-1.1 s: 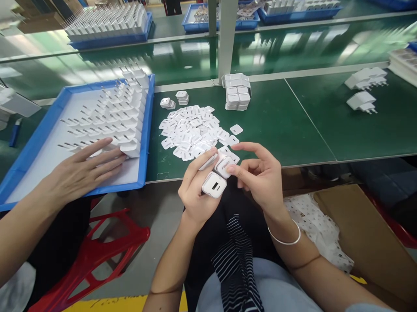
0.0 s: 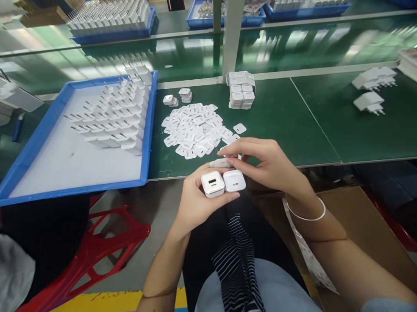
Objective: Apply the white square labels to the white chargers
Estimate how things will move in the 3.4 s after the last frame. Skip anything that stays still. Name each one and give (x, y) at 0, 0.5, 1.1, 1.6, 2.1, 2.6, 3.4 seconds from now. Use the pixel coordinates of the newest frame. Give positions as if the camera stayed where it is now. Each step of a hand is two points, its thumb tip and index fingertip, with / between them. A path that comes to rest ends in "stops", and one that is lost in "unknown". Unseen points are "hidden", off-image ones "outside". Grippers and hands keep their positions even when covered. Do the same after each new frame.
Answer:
white USB charger: (212, 183) (209, 183) (217, 181) (216, 187) (218, 188) (219, 189) (210, 187)
white USB charger: (234, 180) (231, 182) (228, 164) (226, 167) (228, 166) (230, 168) (226, 174)
white square label: (235, 180) (231, 181) (229, 163) (228, 166) (228, 166) (230, 167) (227, 173)
white square label: hidden (230, 161) (234, 177) (219, 187) (220, 188) (221, 188) (211, 187)
small stack of white labels: (220, 163) (218, 162) (213, 158) (211, 162) (215, 164) (217, 164) (211, 164)
left hand: (239, 194)/(233, 173) (238, 199)/(232, 177) (231, 176)/(228, 161) (227, 178)/(226, 163) stops
right hand: (229, 162)/(220, 161) (230, 160)/(223, 164) (236, 184)/(234, 166) (223, 191)/(222, 176) (223, 192)/(232, 177) (219, 189)/(240, 178) (221, 183)/(235, 183)

